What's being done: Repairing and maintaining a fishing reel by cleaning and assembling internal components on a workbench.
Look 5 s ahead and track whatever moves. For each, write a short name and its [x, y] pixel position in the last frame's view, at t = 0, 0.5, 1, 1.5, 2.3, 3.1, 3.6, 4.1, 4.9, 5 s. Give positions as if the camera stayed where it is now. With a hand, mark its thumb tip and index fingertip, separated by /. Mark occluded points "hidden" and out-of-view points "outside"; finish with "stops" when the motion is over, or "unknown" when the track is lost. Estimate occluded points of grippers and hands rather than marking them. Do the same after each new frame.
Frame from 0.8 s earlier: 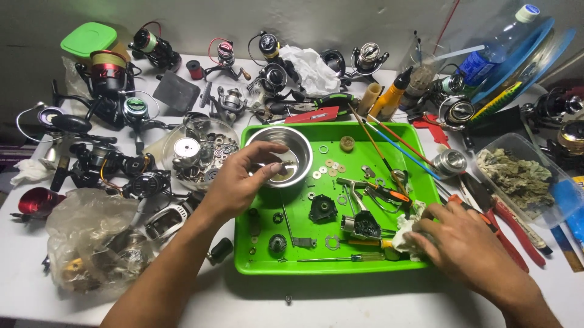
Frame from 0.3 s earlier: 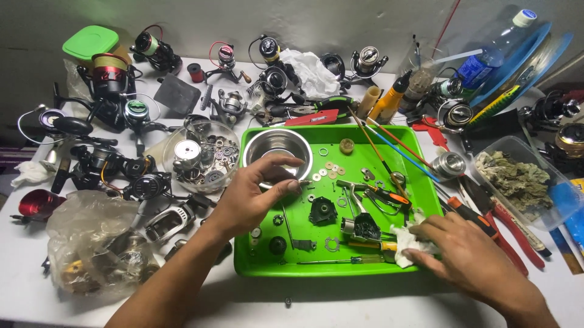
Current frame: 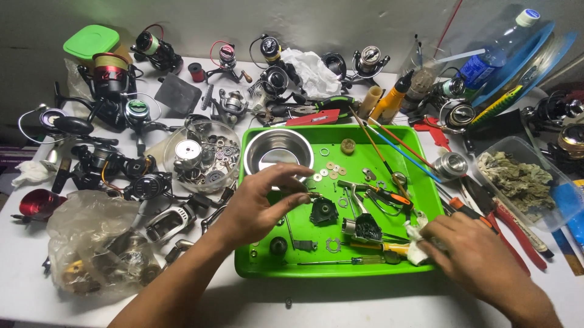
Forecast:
crumpled white tissue: [418, 241] [324, 213] [349, 193] [319, 204] [335, 205] [367, 205] [351, 210] [557, 171] [318, 199] [323, 196]
left hand: [305, 200]/[310, 173] [315, 208]/[315, 182] [303, 195]/[306, 168] [314, 204]/[316, 183] [318, 208]/[325, 179] [316, 208]/[317, 209] [322, 222]/[335, 186] [310, 200]/[311, 161] [307, 197]/[308, 165] [312, 200]/[311, 169]
right hand: [418, 248]/[424, 241] [322, 220]/[316, 202] [357, 194]/[358, 177] [321, 218]/[317, 196] [344, 201]/[318, 190] [392, 205]/[370, 191] [338, 222]/[335, 220] [525, 172]/[560, 157] [327, 199]/[313, 191] [326, 203]/[318, 186]

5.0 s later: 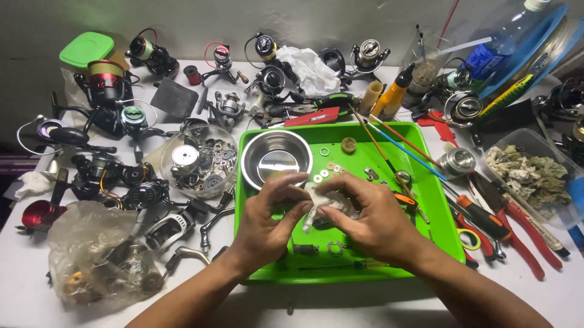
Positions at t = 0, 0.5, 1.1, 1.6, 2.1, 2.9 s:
crumpled white tissue: [320, 200] [319, 213] [329, 197] [319, 210] [320, 202] [312, 201]
small brass pinion shaft: hidden hidden hidden hidden [330, 213] [325, 198]
left hand: [309, 206]/[307, 173] [311, 210]/[314, 179] [308, 208]/[307, 175] [312, 210]/[313, 180] [317, 216]/[314, 183] [303, 207]/[297, 173]
right hand: [323, 209]/[315, 190] [329, 208]/[314, 201] [335, 200]/[324, 188] [326, 210]/[318, 205] [330, 209]/[326, 205] [337, 204]/[333, 196]

